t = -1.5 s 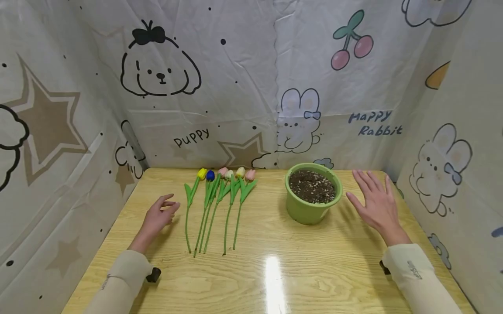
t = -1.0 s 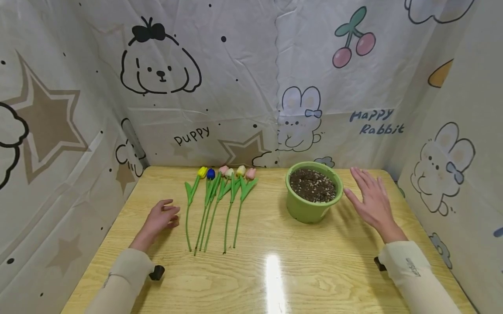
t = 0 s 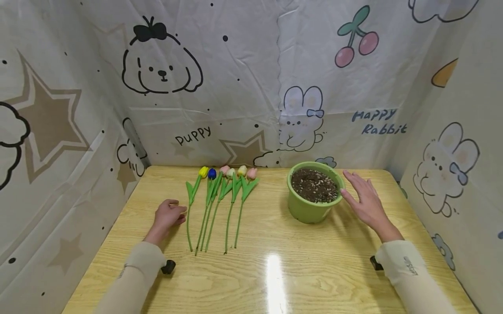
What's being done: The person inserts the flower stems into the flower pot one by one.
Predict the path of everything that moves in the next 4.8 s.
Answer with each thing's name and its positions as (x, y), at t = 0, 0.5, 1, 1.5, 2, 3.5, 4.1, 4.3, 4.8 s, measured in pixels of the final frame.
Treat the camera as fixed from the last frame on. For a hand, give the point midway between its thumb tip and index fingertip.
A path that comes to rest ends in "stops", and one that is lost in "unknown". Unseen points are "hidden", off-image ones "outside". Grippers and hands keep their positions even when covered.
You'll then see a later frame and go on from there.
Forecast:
yellow artificial tulip: (189, 205) (189, 205) (185, 207) (186, 206) (186, 204) (193, 182) (208, 172) (213, 168) (221, 155)
green flower pot with soil: (314, 192) (314, 192) (314, 192) (314, 192) (314, 192) (314, 192) (310, 193) (306, 193) (299, 194)
left hand: (184, 203) (189, 207) (186, 208) (186, 209) (187, 209) (196, 189) (210, 181) (216, 177) (225, 165)
right hand: (339, 180) (339, 180) (338, 182) (339, 181) (338, 182) (337, 182) (334, 183) (331, 183) (323, 184)

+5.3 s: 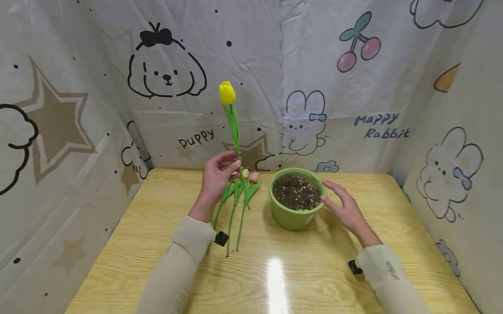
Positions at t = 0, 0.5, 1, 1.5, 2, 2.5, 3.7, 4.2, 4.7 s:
yellow artificial tulip: (237, 147) (249, 140) (267, 138) (279, 139) (286, 140) (288, 140) (301, 144) (304, 148) (306, 146)
left hand: (239, 158) (252, 150) (268, 148) (279, 148) (285, 148) (287, 148) (300, 152) (302, 155) (304, 154)

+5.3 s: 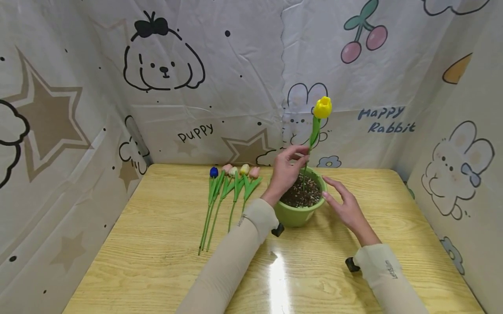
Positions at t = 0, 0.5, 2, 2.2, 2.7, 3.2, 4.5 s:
left hand: (307, 154) (307, 157) (310, 164) (309, 165) (309, 165) (309, 163) (277, 156)

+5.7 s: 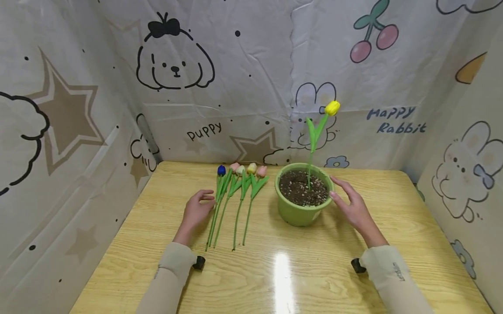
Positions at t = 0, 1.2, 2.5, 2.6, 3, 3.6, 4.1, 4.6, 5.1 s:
blue artificial tulip: (216, 202) (216, 202) (211, 201) (211, 199) (211, 191) (218, 182) (228, 176) (237, 168) (254, 156)
left hand: (215, 194) (216, 204) (212, 207) (212, 206) (213, 200) (219, 192) (227, 186) (237, 180) (254, 169)

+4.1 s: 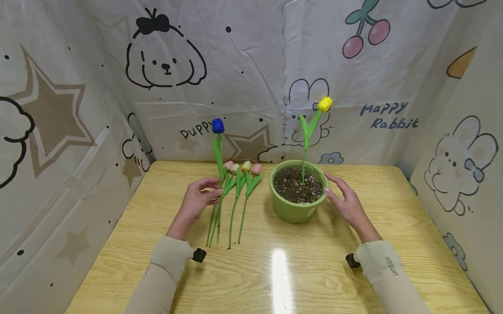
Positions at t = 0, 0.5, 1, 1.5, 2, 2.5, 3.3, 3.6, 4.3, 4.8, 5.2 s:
blue artificial tulip: (222, 174) (230, 167) (247, 154) (264, 136) (282, 127) (288, 129) (294, 135) (296, 136) (297, 138) (298, 141) (300, 142)
left hand: (222, 185) (231, 178) (248, 168) (265, 151) (283, 140) (289, 139) (294, 145) (295, 147) (296, 151) (297, 155) (296, 157)

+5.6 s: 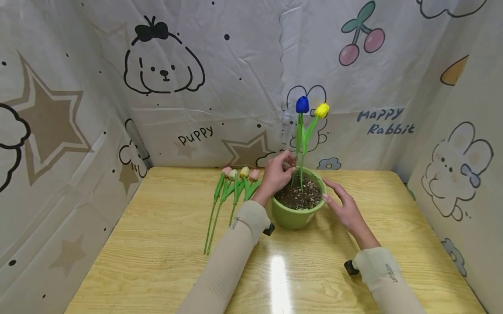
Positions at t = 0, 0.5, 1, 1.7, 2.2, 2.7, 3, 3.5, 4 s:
left hand: (294, 164) (292, 166) (292, 167) (289, 169) (290, 169) (292, 165) (289, 164) (276, 162) (243, 171)

